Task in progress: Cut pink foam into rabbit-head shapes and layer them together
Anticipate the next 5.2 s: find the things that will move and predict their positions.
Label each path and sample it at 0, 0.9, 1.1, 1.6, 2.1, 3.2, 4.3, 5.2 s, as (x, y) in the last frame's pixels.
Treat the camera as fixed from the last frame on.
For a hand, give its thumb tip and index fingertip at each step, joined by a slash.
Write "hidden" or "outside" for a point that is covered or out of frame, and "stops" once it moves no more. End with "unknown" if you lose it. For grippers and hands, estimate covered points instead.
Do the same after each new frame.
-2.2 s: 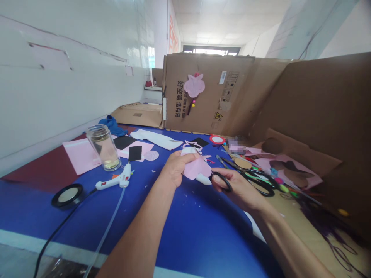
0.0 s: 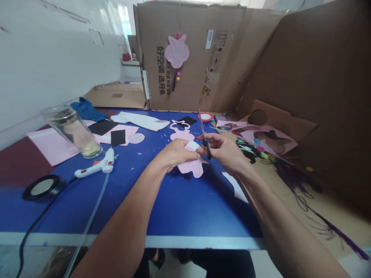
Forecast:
black-handled scissors: (205, 141) (224, 128) (222, 130) (216, 134) (220, 131) (209, 129) (216, 126) (216, 126)
pink foam cutout with white backing: (191, 158) (196, 140) (199, 148) (203, 144) (201, 135) (187, 93) (198, 98) (198, 98)
left hand: (204, 158)/(201, 154) (203, 145)/(202, 136) (203, 155)/(205, 148) (205, 151)/(203, 151) (208, 142)/(203, 138) (191, 95)/(187, 95) (205, 98)/(198, 97) (204, 100)/(199, 97)
right hand: (197, 151)/(199, 140) (212, 132)/(215, 127) (212, 141)/(212, 132) (208, 145)/(209, 132) (208, 138)/(213, 128) (207, 132)/(199, 131) (210, 129)/(204, 129) (211, 128)/(203, 127)

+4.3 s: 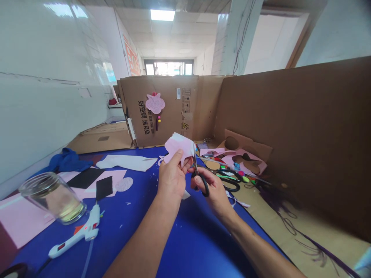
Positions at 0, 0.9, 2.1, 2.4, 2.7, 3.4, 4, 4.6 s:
left hand: (184, 149)/(178, 147) (184, 150)/(179, 147) (182, 150)/(179, 147) (180, 149)/(179, 146) (179, 151)/(180, 148) (179, 151)/(179, 149) (183, 153)/(181, 150) (184, 158)/(185, 152)
right hand: (192, 178)/(188, 173) (193, 177)/(187, 172) (192, 178)/(187, 172) (191, 181)/(187, 175) (194, 181)/(188, 176) (194, 187)/(189, 180) (198, 186)/(192, 177) (199, 186)/(193, 177)

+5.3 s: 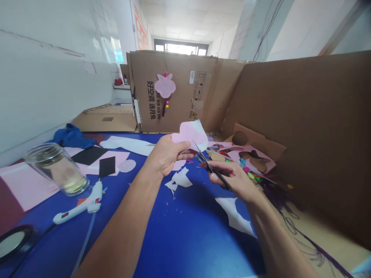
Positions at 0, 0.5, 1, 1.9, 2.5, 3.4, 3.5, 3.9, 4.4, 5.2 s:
left hand: (194, 145)/(195, 140) (193, 144)/(195, 140) (192, 145)/(195, 142) (192, 140)/(194, 141) (191, 140)/(193, 142) (190, 141)/(192, 142) (189, 141)/(192, 143) (189, 140)/(193, 141) (188, 139)/(193, 140) (190, 146)/(189, 144)

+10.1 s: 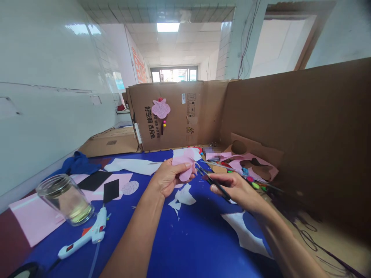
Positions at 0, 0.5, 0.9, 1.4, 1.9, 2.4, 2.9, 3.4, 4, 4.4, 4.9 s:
pink foam cutout with white backing: (185, 162) (184, 165) (184, 164) (184, 165) (186, 165) (187, 166) (191, 166) stops

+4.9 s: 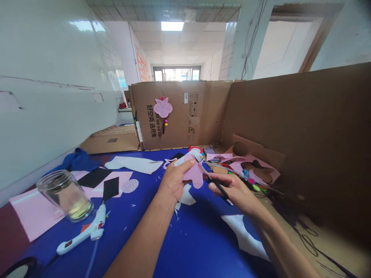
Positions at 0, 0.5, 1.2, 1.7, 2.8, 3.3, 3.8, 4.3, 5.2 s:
pink foam cutout with white backing: (192, 168) (193, 169) (193, 170) (193, 171) (190, 173) (193, 174) (193, 175) (191, 177) (189, 180)
left hand: (198, 160)/(193, 159) (200, 162)/(196, 162) (201, 163)/(197, 162) (201, 164)/(197, 162) (198, 162)/(193, 163) (201, 163)/(195, 165) (201, 163)/(194, 165) (199, 166)/(192, 165) (199, 172)/(193, 170)
right hand: (207, 185)/(200, 181) (208, 186)/(201, 180) (208, 186)/(202, 184) (208, 186)/(202, 183) (208, 188)/(202, 186) (207, 187)/(201, 184) (207, 188)/(202, 186) (208, 190)/(200, 186) (209, 194)/(201, 187)

